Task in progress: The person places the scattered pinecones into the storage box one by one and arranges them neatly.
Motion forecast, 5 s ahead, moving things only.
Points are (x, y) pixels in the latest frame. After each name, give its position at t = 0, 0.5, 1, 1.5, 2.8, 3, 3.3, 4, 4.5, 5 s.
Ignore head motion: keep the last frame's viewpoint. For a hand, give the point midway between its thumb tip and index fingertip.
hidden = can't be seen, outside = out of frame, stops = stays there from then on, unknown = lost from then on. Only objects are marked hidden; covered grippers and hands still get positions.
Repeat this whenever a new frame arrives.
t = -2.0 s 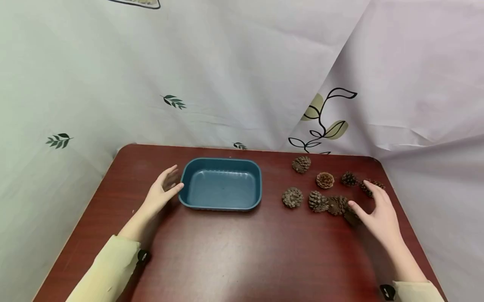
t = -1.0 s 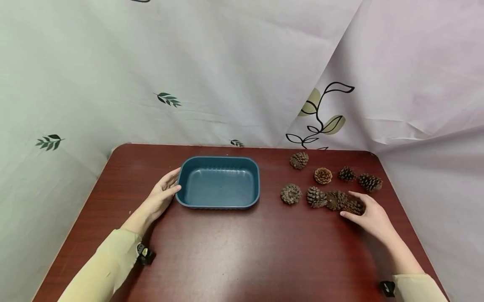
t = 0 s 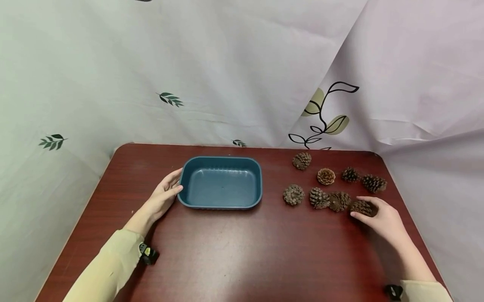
reddish-brown pinecone: (363, 207) (361, 198) (343, 187) (321, 180) (259, 180) (252, 180) (241, 179) (217, 185) (205, 186) (199, 188)
right hand: (354, 208) (353, 196) (336, 186) (312, 179) (247, 181) (239, 181) (228, 180) (204, 186) (191, 189) (186, 192)

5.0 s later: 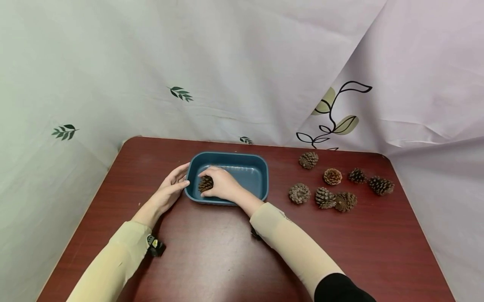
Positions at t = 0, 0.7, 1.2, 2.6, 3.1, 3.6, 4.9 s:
right hand: (193, 187) (194, 186) (194, 187) (199, 183) (221, 178) (249, 175) (315, 185)

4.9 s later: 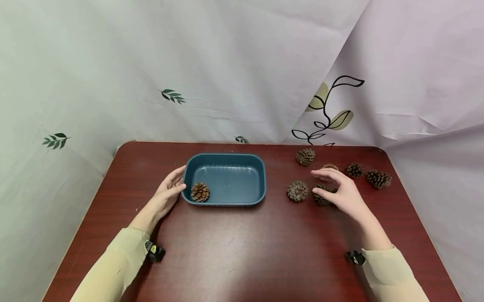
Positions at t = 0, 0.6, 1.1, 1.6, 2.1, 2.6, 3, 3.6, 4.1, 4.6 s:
large brown pinecone: (343, 197) (343, 197) (343, 197) (343, 197) (343, 197) (343, 197) (343, 197) (343, 197) (348, 194) (344, 182)
right hand: (312, 182) (334, 186) (347, 191) (355, 194) (355, 196) (352, 195) (346, 196) (348, 197) (354, 192) (350, 182)

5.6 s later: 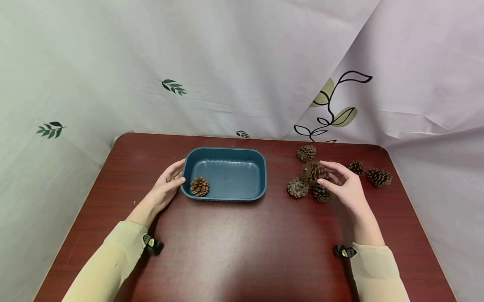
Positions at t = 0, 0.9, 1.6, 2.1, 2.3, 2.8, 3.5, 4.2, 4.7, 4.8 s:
large brown pinecone: (315, 174) (287, 179) (266, 179) (253, 182) (246, 182) (235, 181) (226, 184) (221, 185) stops
right hand: (318, 172) (288, 177) (266, 179) (251, 181) (244, 182) (231, 181) (218, 184) (213, 186) (210, 187) (209, 187)

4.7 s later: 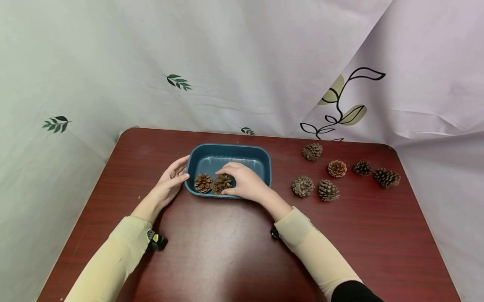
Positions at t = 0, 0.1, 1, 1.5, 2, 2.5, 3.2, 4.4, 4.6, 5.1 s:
right hand: (214, 185) (213, 185) (214, 184) (228, 179) (252, 172) (275, 169) (302, 170) (326, 181) stops

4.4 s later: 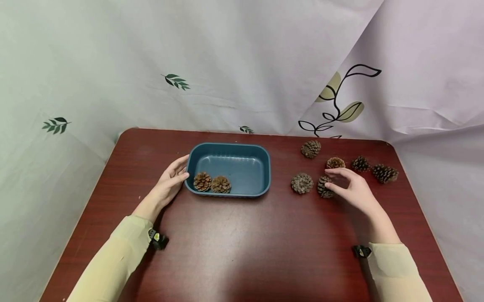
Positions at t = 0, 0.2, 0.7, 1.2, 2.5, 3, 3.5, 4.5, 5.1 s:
dark grey-tipped pinecone: (326, 187) (327, 187) (329, 188) (331, 186) (329, 180) (326, 174) (314, 171) (282, 161) (260, 164)
round greyish pinecone: (302, 184) (302, 184) (302, 184) (302, 184) (302, 184) (302, 184) (298, 183) (276, 172) (274, 168)
right hand: (325, 178) (324, 178) (325, 180) (322, 185) (324, 179) (322, 172) (310, 168) (278, 159) (254, 162)

